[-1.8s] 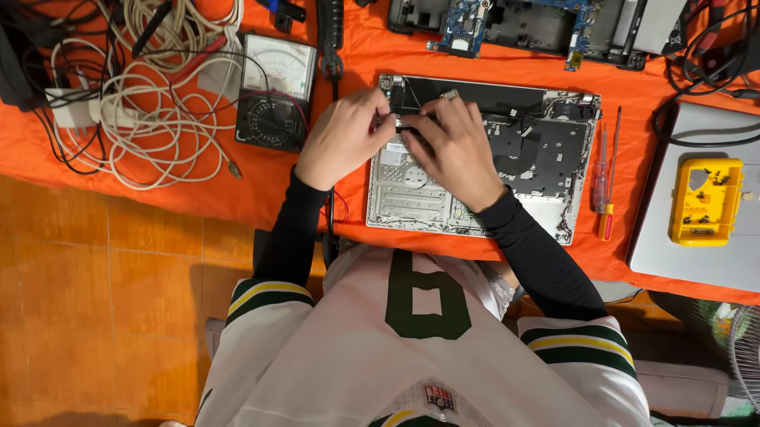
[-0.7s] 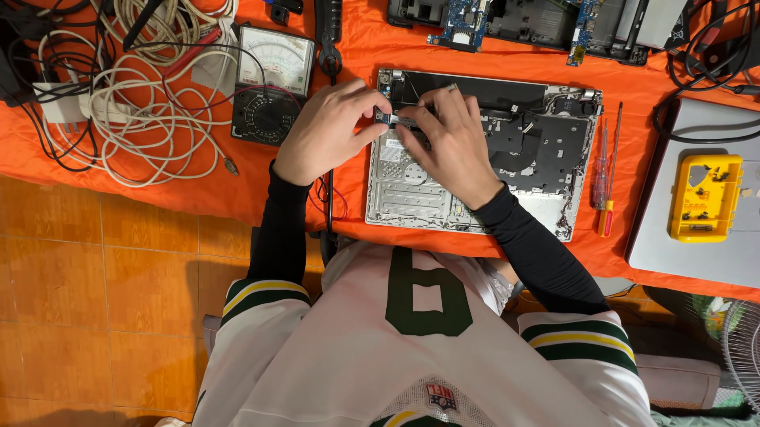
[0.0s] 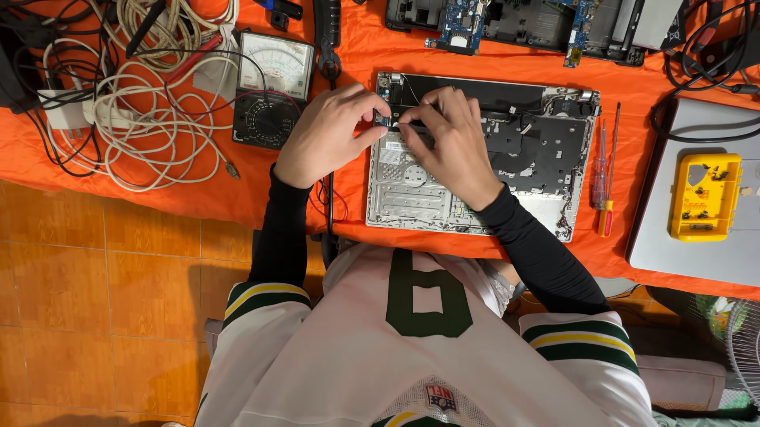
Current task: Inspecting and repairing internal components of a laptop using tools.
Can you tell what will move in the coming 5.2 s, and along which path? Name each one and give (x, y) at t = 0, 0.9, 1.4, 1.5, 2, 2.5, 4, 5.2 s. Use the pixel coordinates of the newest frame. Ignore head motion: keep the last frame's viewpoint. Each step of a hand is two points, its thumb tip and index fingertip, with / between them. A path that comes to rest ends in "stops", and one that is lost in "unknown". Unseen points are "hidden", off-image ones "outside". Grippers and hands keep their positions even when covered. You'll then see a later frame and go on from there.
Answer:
white flat ribbon cable: (398, 122) (453, 128) (409, 94) (409, 96) (422, 113) (427, 110) (438, 113) (433, 104)
left hand: (386, 130)/(380, 115) (457, 145)/(448, 140) (401, 93)/(411, 87) (398, 93)/(410, 88) (400, 99)/(406, 85) (399, 103)/(401, 92) (415, 120)/(417, 113) (400, 113)/(404, 95)
right hand: (404, 132)/(407, 118) (463, 124)/(459, 123) (439, 127)/(436, 106) (440, 122)/(436, 110) (440, 122)/(436, 118) (437, 124)/(435, 120) (444, 121)/(440, 103) (449, 115)/(442, 105)

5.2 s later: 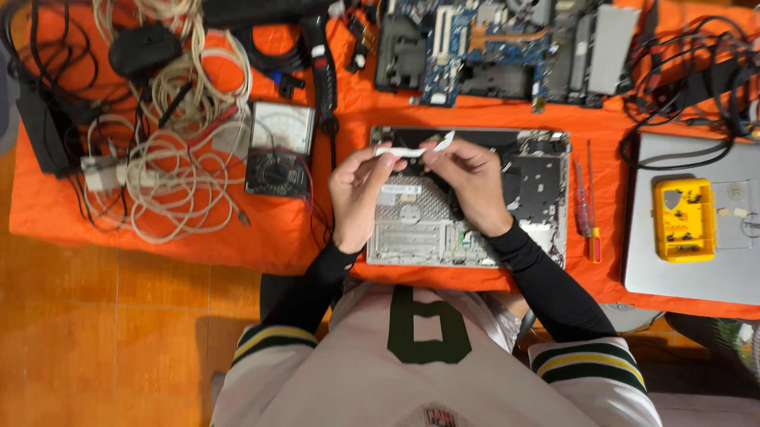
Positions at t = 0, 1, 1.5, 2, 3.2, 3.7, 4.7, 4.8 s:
white flat ribbon cable: (416, 152) (413, 158) (410, 156) (403, 163) (391, 168) stops
left hand: (387, 161)/(390, 146) (374, 156)/(375, 151) (383, 161)/(376, 141) (400, 173)/(388, 140) (401, 177)/(381, 139) (402, 180)/(381, 141) (400, 177)/(373, 138) (399, 178)/(372, 138)
right hand: (430, 160)/(424, 152) (426, 162)/(428, 164) (428, 161)/(418, 155) (419, 169)/(415, 162) (415, 173)/(419, 170) stops

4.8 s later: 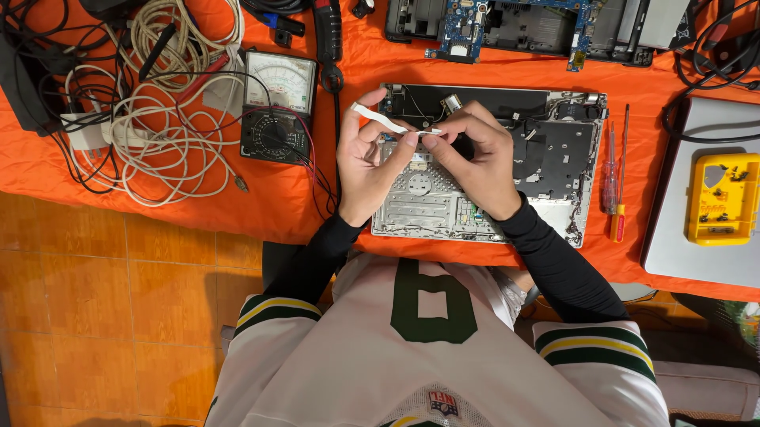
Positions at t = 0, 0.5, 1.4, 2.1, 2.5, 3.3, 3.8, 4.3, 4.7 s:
white flat ribbon cable: (398, 128) (398, 128) (399, 133) (400, 128) (456, 128) (499, 144) (488, 145) stops
left hand: (412, 141)/(383, 91) (412, 138)/(381, 90) (418, 145)/(392, 96) (405, 136)/(394, 101) (432, 147)/(420, 94) (467, 173)/(468, 144) (396, 47)/(403, 28) (370, 123)/(374, 55) (373, 126)/(377, 68)
right hand: (429, 141)/(433, 131) (428, 142)/(432, 131) (432, 140)/(437, 136) (443, 138)/(447, 133) (499, 142)/(503, 137) (552, 141)/(550, 139) (502, 124)/(504, 114) (499, 117)/(500, 102) (496, 118)/(495, 105)

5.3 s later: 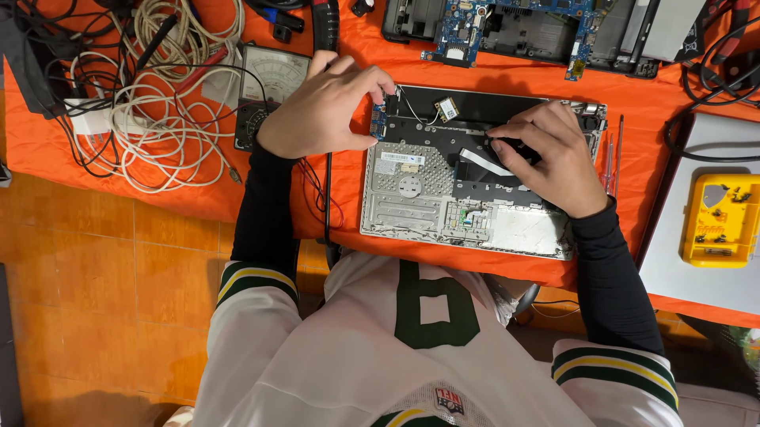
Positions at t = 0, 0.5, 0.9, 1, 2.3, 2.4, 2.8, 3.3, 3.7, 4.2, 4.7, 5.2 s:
small blue USB circuit board: (379, 119) (378, 119) (375, 116) (376, 114) (502, 101) (501, 109) (493, 120) (490, 131) (492, 133) stops
left hand: (378, 143)/(387, 95) (377, 144)/(386, 96) (374, 139)/(384, 99) (371, 138)/(382, 97) (487, 103)/(500, 87) (485, 110)/(498, 93) (482, 124)/(495, 102) (476, 139)/(489, 108) (480, 145)/(491, 112) (481, 145)/(484, 129) (480, 144)/(482, 133) (480, 143)/(487, 116)
right hand: (497, 148)/(496, 136) (493, 149)/(493, 136) (493, 148)/(493, 135) (494, 148)/(494, 135) (526, 116)/(529, 109) (518, 125)/(525, 117) (516, 133)/(526, 122) (512, 144)/(520, 129) (498, 149)/(519, 116) (501, 148)/(519, 124) stops

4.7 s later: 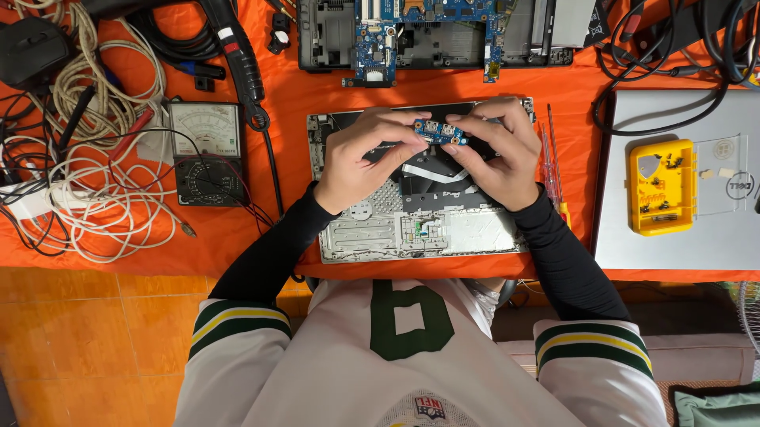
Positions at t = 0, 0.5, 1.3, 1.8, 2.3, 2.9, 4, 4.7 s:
left hand: (419, 149)/(417, 138) (419, 147)/(420, 118) (419, 153)/(422, 119) (421, 152)/(423, 120) (420, 154)/(423, 120) (425, 153)/(421, 137) (424, 149)/(430, 115) (422, 152)/(424, 132)

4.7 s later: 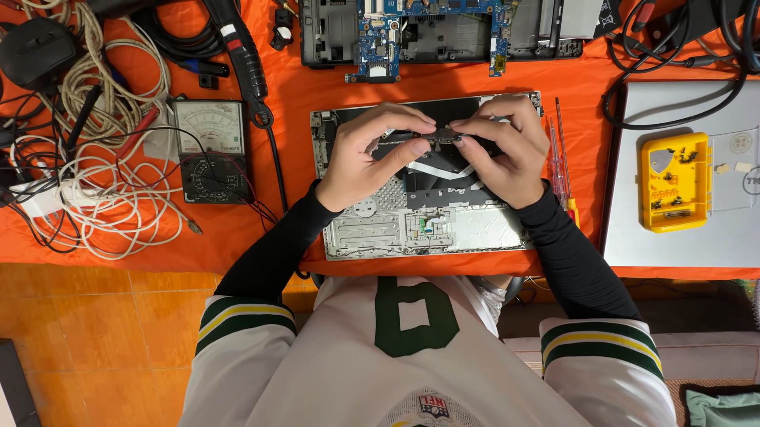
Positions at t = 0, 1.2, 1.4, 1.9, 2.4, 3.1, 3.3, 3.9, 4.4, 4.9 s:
white flat ribbon cable: (442, 173) (442, 173) (442, 173) (442, 173) (442, 173) (442, 173) (421, 163) (422, 171) hidden hidden
small blue USB circuit board: (442, 135) (437, 128) (438, 127) (440, 132) (439, 122) (386, 94) (307, 56) (271, 52) (256, 40) (261, 43)
left hand: (425, 149)/(427, 129) (421, 144)/(419, 110) (423, 146)/(419, 110) (424, 141)/(423, 122) (419, 132)/(422, 113) (382, 109)/(382, 90) (305, 76)/(297, 56) (274, 73)/(266, 48) (258, 63)/(245, 37) (256, 69)/(247, 41)
right hand: (455, 139)/(462, 125) (447, 144)/(460, 121) (448, 145)/(460, 120) (453, 142)/(461, 126) (458, 126)/(460, 112) (437, 135)/(444, 116) (414, 186)/(414, 155) (417, 191)/(423, 174) (496, 69)/(497, 70) outside

